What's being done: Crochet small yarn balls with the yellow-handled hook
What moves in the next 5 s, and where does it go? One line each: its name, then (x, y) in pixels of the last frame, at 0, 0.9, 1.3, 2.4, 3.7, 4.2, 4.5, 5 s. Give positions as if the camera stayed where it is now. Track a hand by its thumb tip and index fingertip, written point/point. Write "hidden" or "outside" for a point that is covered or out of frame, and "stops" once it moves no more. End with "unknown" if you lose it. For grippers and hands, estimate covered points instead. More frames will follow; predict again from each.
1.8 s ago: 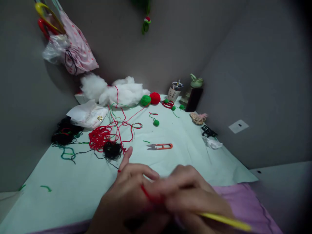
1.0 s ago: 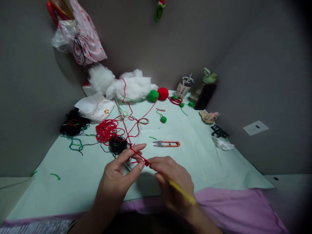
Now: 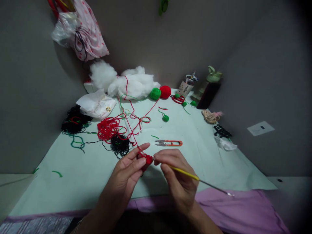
yellow-handled crochet hook: (185, 174) (187, 172) (182, 156) hidden (197, 160) (208, 160) (215, 160) (178, 160)
small red crochet piece: (148, 161) (147, 162) (148, 166) (223, 170) (173, 166) (199, 196) (224, 224) (156, 165)
loose pile of red yarn: (108, 129) (108, 129) (108, 129) (108, 129) (108, 129) (105, 128) (104, 127) (101, 126)
left hand: (146, 156)/(147, 144) (145, 158)/(148, 145) (148, 162)/(148, 152) (83, 141)/(81, 139) (141, 134)/(150, 154) unknown
right hand: (161, 165)/(153, 159) (165, 164)/(157, 160) (169, 157)/(161, 159) (234, 162)/(237, 161) (175, 162)/(178, 163) unknown

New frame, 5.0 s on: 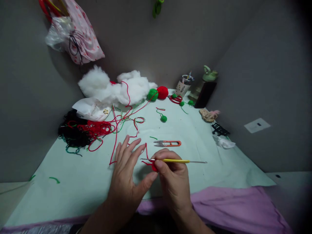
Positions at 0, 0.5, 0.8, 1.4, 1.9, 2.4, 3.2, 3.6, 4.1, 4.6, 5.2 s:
yellow-handled crochet hook: (175, 161) (174, 162) (177, 157) (176, 163) (174, 166) (183, 155) (171, 170) (173, 161) (170, 161) (172, 164) (174, 166)
small red crochet piece: (155, 167) (152, 166) (158, 168) (154, 168) (150, 165) (173, 172) (154, 191) (149, 165) stops
left hand: (152, 169)/(148, 151) (144, 159)/(142, 140) (139, 160)/(145, 172) (153, 167)/(132, 136) (149, 161)/(134, 136) (122, 157)/(124, 153) (112, 148)/(138, 182) (151, 164)/(144, 145) (146, 159)/(143, 142) (141, 154)/(140, 141) (138, 157)/(141, 146)
right hand: (153, 159)/(156, 159) (151, 159)/(154, 159) (161, 162)/(162, 161) (155, 161)/(157, 161) (150, 163)/(152, 162) (179, 164)/(177, 163) (157, 181)/(159, 177) (152, 159)/(153, 159) (153, 160)/(150, 158) (155, 161)/(150, 160) (156, 160)/(151, 160)

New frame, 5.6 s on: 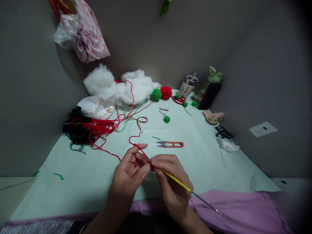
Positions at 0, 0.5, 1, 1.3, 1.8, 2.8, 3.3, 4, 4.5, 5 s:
yellow-handled crochet hook: (178, 182) (163, 196) (181, 163) (168, 204) (182, 172) (188, 167) (188, 167) (188, 174) (190, 170) (189, 170)
small red crochet piece: (151, 166) (148, 165) (146, 165) (144, 161) (151, 167) (143, 162) (145, 163) (147, 165) stops
left hand: (152, 161)/(146, 146) (144, 158)/(135, 138) (143, 158)/(142, 142) (144, 158)/(135, 141) (147, 161)/(145, 144) (144, 156)/(143, 144) (145, 157)/(144, 155) (148, 159)/(145, 161) (151, 161)/(147, 156) (149, 160)/(145, 152)
right hand: (156, 168)/(151, 164) (150, 171)/(142, 162) (163, 164)/(155, 163) (153, 178)/(141, 168) (162, 167)/(154, 166) (170, 164)/(162, 162) (170, 163)/(163, 161) (167, 168)/(161, 165) (172, 166)/(165, 165) (172, 167)/(165, 166)

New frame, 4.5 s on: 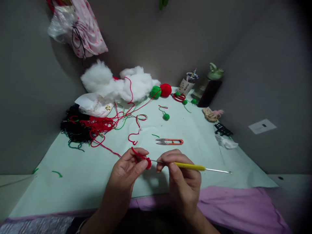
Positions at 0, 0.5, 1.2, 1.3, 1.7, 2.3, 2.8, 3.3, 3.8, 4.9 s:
yellow-handled crochet hook: (189, 166) (188, 166) (189, 166) (189, 166) (192, 170) (184, 166) (176, 185) (187, 158) (188, 164) (178, 185)
left hand: (150, 158)/(146, 153) (148, 156)/(144, 149) (149, 158)/(146, 158) (149, 159)/(146, 161) (148, 159)/(146, 161) (153, 160)/(144, 143) (153, 162)/(137, 136) (149, 159)/(146, 143) (149, 158)/(148, 145) (152, 161)/(145, 143)
right hand: (171, 163)/(164, 161) (171, 163)/(164, 162) (172, 162)/(165, 160) (172, 162)/(165, 161) (172, 164)/(166, 162) (165, 160)/(160, 158) (158, 166)/(152, 159) (169, 159)/(161, 159) (169, 164)/(161, 161) (157, 169)/(150, 163)

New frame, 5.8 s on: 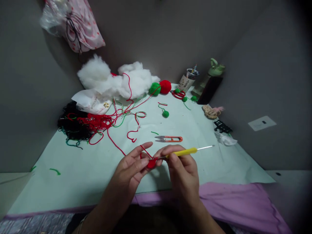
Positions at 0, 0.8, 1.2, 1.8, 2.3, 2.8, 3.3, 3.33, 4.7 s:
yellow-handled crochet hook: (183, 153) (186, 161) (188, 163) (173, 186) (193, 166) (188, 158) (189, 158) (189, 158) (184, 185)
small red crochet piece: (152, 164) (151, 160) (151, 160) (147, 159) (144, 157) (145, 159) (146, 160) (146, 160) (153, 162)
left hand: (149, 156)/(150, 144) (151, 156)/(148, 143) (153, 157)/(148, 144) (151, 155)/(152, 145) (146, 153)/(149, 144) (147, 154)/(147, 154) (149, 155)/(147, 155) (150, 155)/(148, 155) (155, 159)/(140, 137)
right hand: (169, 155)/(162, 156) (167, 159)/(160, 157) (167, 158)/(161, 157) (155, 167)/(147, 159) (173, 159)/(166, 155) (171, 156)/(165, 155) (171, 157)/(165, 155) (171, 157)/(164, 155) (159, 165)/(152, 159)

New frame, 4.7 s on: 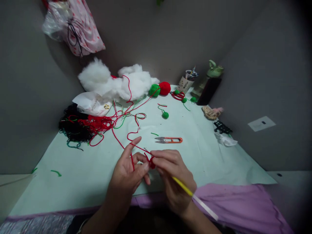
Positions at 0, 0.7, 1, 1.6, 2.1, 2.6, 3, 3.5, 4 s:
yellow-handled crochet hook: (182, 186) (171, 203) (191, 165) (181, 163) (184, 163) (180, 163) (179, 173) (173, 187) (186, 159)
small red crochet piece: (152, 163) (152, 166) (151, 167) (157, 166) (159, 164) (150, 161) (147, 159) (145, 160) (143, 161)
left hand: (154, 160)/(139, 138) (154, 159)/(148, 142) (153, 161)/(148, 142) (154, 163)/(148, 142) (152, 157)/(147, 141) (144, 155)/(141, 146) (149, 155)/(146, 140) (148, 157)/(146, 141) (143, 154)/(143, 142)
right hand: (158, 166)/(151, 160) (152, 176)/(146, 167) (174, 165)/(165, 163) (165, 162)/(159, 162) (167, 161)/(161, 159) (162, 160)/(156, 158) (155, 162)/(149, 157) (151, 169)/(146, 158) (170, 157)/(163, 156)

